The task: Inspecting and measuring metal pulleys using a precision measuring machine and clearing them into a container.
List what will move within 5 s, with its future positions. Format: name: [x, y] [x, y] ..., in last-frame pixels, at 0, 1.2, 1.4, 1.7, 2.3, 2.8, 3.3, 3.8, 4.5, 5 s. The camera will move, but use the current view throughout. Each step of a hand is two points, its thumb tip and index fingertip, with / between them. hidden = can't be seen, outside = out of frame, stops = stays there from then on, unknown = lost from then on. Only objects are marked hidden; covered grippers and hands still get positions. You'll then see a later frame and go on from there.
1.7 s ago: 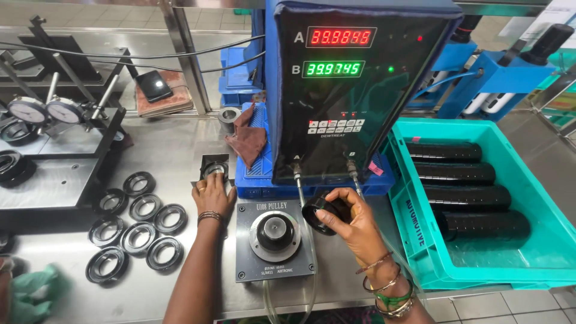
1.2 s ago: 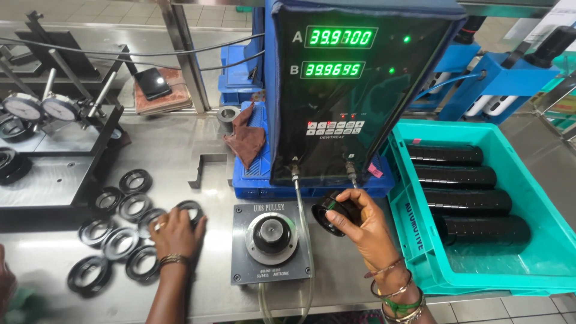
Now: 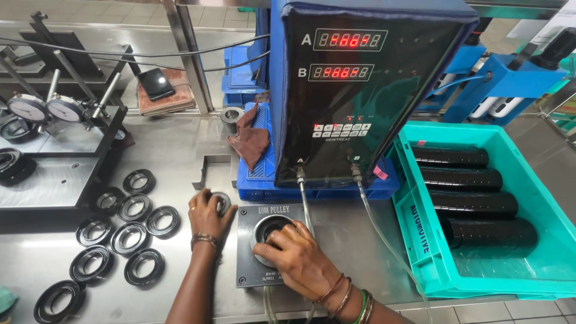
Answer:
black metal pulley: [219, 203] [110, 248] stops
black metal pulley: [273, 232] [274, 237] [273, 238] [225, 189] [217, 174] [190, 220] [134, 217] stops
black metal pulley: hidden [326, 210] [327, 213] [282, 234] [277, 235] [277, 235] [279, 235] [214, 194] [214, 174] [163, 225]
black metal pulley: hidden hidden hidden hidden hidden [474, 261] [464, 223] [280, 228] [272, 221] [277, 232]
black metal pulley: hidden hidden hidden hidden hidden hidden [475, 219] [288, 211] [305, 215] [317, 219]
left hand: [234, 208]/[221, 202] [294, 257]/[272, 215] [296, 252]/[277, 217] [250, 196]/[223, 186] [229, 189]/[225, 180] [201, 235]/[182, 233] [296, 262]/[280, 216] [238, 198]/[216, 192] [228, 187]/[219, 182] [186, 232]/[167, 216]
right hand: [278, 255]/[256, 248] [310, 215]/[320, 203] [313, 216]/[325, 206] [270, 245]/[281, 232] [456, 216]/[450, 202] [462, 256]/[475, 240] [479, 221]/[483, 206] [276, 250]/[277, 227] [264, 249]/[253, 244] [315, 224]/[322, 209]

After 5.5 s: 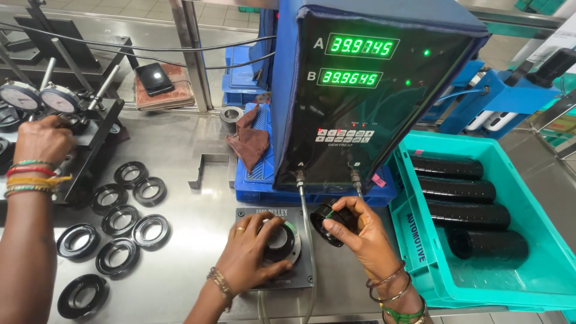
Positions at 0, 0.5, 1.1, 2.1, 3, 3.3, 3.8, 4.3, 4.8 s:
black metal pulley: [275, 240] [235, 192] [218, 182] [126, 210] stops
black metal pulley: [328, 225] [286, 232] [274, 231] [279, 238] [219, 204] [217, 180] [182, 229] [151, 231] [151, 231]
black metal pulley: [343, 219] [295, 227] [285, 241] [337, 216] [273, 243] [273, 243] [273, 243] [280, 244] [220, 196]
black metal pulley: hidden hidden hidden hidden hidden hidden [488, 280] [495, 255] [308, 230]
black metal pulley: hidden hidden hidden hidden hidden hidden hidden [510, 255] [317, 226]
left hand: [289, 265]/[282, 220] [260, 204]/[230, 183] [226, 196]/[219, 189] [297, 258]/[279, 219] [231, 218]/[221, 206] [227, 195]/[218, 189] [196, 245]/[172, 238] [299, 265]/[279, 221] [242, 204]/[217, 193]
right hand: [326, 226]/[332, 211] [283, 239]/[288, 217] [274, 252]/[273, 233] [323, 215]/[333, 208] [384, 211]/[390, 198] [482, 256]/[478, 224] [483, 273]/[500, 261] [501, 254]/[508, 241] [301, 250]/[312, 219]

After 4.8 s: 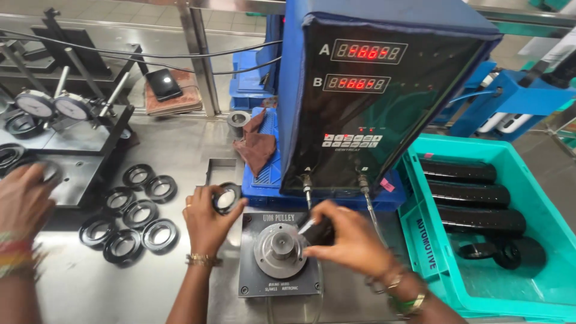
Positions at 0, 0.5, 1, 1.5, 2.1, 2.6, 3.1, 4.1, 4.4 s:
black metal pulley: [227, 198] [219, 189] [198, 213] [149, 226] stops
black metal pulley: [315, 232] [277, 233] [279, 239] [280, 243] [283, 242] [214, 210] [223, 176] [173, 232] [173, 232]
black metal pulley: [324, 229] [319, 227] [313, 226] [334, 221] [332, 221] [275, 232] [279, 242] stops
black metal pulley: hidden hidden [326, 220] [346, 215] [344, 215] [324, 222] [303, 230] [341, 222] [337, 221]
left hand: [248, 206]/[224, 195] [234, 198]/[223, 193] [214, 223]/[199, 220] [295, 267]/[275, 225] [301, 259]/[284, 222] [235, 214]/[213, 211] [230, 193]/[227, 182] [302, 266]/[287, 221] [299, 266]/[286, 223]
right hand: [308, 253]/[319, 222] [275, 259]/[259, 255] [305, 229]/[312, 212] [333, 219]/[339, 206] [333, 217]/[334, 207] [274, 259]/[257, 251] [293, 241]/[298, 224] [324, 222]/[345, 220] [321, 221]/[341, 220]

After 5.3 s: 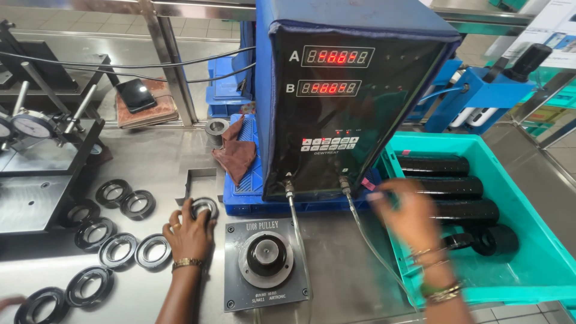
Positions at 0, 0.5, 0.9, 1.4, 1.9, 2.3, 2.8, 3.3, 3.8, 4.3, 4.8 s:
black metal pulley: [155, 252] [155, 252] [123, 246] [93, 301] stops
black metal pulley: [203, 211] [202, 212] [159, 229] [144, 227] stops
black metal pulley: [266, 253] [266, 253] [266, 253] [269, 254] [203, 222] [199, 209] [199, 225] [141, 258] stops
black metal pulley: [484, 241] [483, 240] [493, 242] [475, 210] [278, 244] [256, 241] [265, 250] [265, 250] [266, 249] [201, 208] [202, 204]
black metal pulley: hidden hidden hidden [488, 209] [287, 225] [293, 229] [300, 234] [328, 221] [333, 222] [272, 236] [264, 253]
black metal pulley: hidden hidden hidden hidden hidden hidden [312, 226] [340, 214] [345, 214] [312, 229] [278, 244]
left hand: [215, 223]/[208, 214] [209, 227]/[195, 223] [173, 242]/[154, 243] [288, 268]/[269, 229] [224, 223]/[202, 216] [217, 219]/[205, 211] [214, 231]/[197, 227] [205, 253]/[181, 238] [287, 274]/[270, 224] [227, 213]/[200, 203] [215, 214]/[209, 207]
right hand: [372, 200]/[381, 194] [475, 237]/[505, 223] [484, 228]/[492, 219] [497, 213]/[509, 199] [271, 269]/[273, 243] [250, 269]/[241, 265] [291, 238]/[297, 221] [326, 218]/[329, 205] [329, 221]/[332, 207] [261, 263]/[259, 246] [269, 255]/[270, 241]

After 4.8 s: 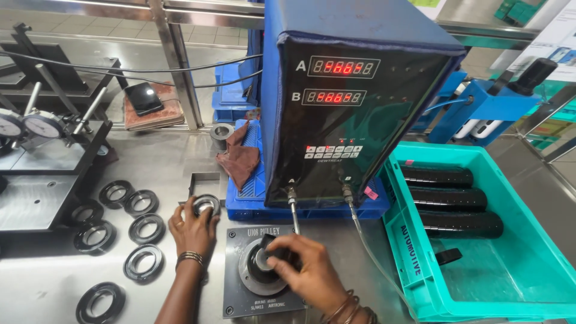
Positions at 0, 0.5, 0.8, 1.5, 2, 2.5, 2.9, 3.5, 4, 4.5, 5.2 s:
black metal pulley: [144, 263] [144, 263] [124, 263] [41, 276] stops
black metal pulley: [205, 208] [200, 235] [162, 261] [128, 262] [128, 262] [128, 262] [128, 262] [105, 260] [85, 268] stops
black metal pulley: [265, 260] [265, 257] [265, 257] [270, 259] [228, 219] [203, 219] [204, 190] [145, 258] [129, 255] stops
black metal pulley: [279, 251] [327, 233] [318, 233] [331, 235] [284, 251] [267, 260] [267, 260] [267, 260] [269, 259] [263, 236] [204, 206]
black metal pulley: [447, 256] [447, 256] [447, 256] [447, 256] [447, 256] [447, 256] [440, 249] [467, 226] [441, 221] [321, 233] [261, 262]
left hand: [218, 219]/[212, 211] [213, 245]/[202, 242] [175, 274]/[156, 270] [286, 283]/[274, 236] [251, 229]/[224, 209] [218, 229]/[207, 220] [214, 206]/[208, 201] [160, 274]/[138, 269] [285, 280]/[272, 238] [283, 251]/[259, 222] [216, 222]/[211, 212]
right hand: [270, 263]/[272, 249] [326, 228]/[331, 217] [319, 225]/[325, 216] [335, 222]/[341, 223] [274, 251]/[293, 244] [304, 248]/[315, 238] [428, 235]/[451, 229] [471, 219]/[472, 214] [474, 207]/[458, 222] [319, 240]/[327, 228] [353, 210]/[359, 207]

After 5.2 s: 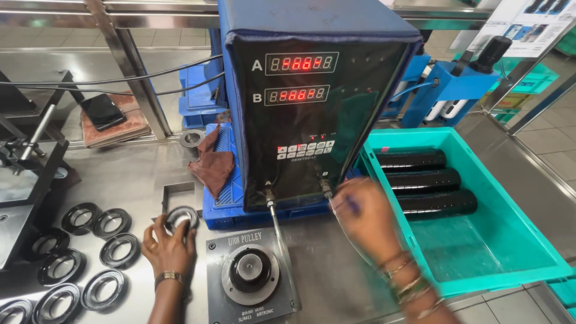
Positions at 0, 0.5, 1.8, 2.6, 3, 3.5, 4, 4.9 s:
black metal pulley: [181, 221] [175, 248] [127, 281] stops
black metal pulley: [249, 268] [249, 268] [250, 255] [180, 207] [180, 259] outside stops
black metal pulley: hidden [407, 215] [350, 227] [247, 255] [249, 267] [249, 267] [252, 267] [186, 222]
black metal pulley: hidden hidden [365, 220] [314, 239] [289, 249] [303, 236] [313, 233] [250, 266]
left hand: [197, 234]/[190, 225] [186, 262]/[174, 259] [271, 273]/[243, 239] [196, 219]/[190, 210] [201, 258]/[184, 256] [223, 283]/[196, 260] [272, 286]/[250, 246] [202, 231]/[193, 224]
right hand: [333, 207]/[339, 202] [405, 221]/[396, 201] [359, 228]/[365, 207] [237, 292]/[227, 284] [283, 246]/[286, 229] [304, 236]/[306, 224] [313, 232]/[313, 221] [248, 288]/[245, 263]

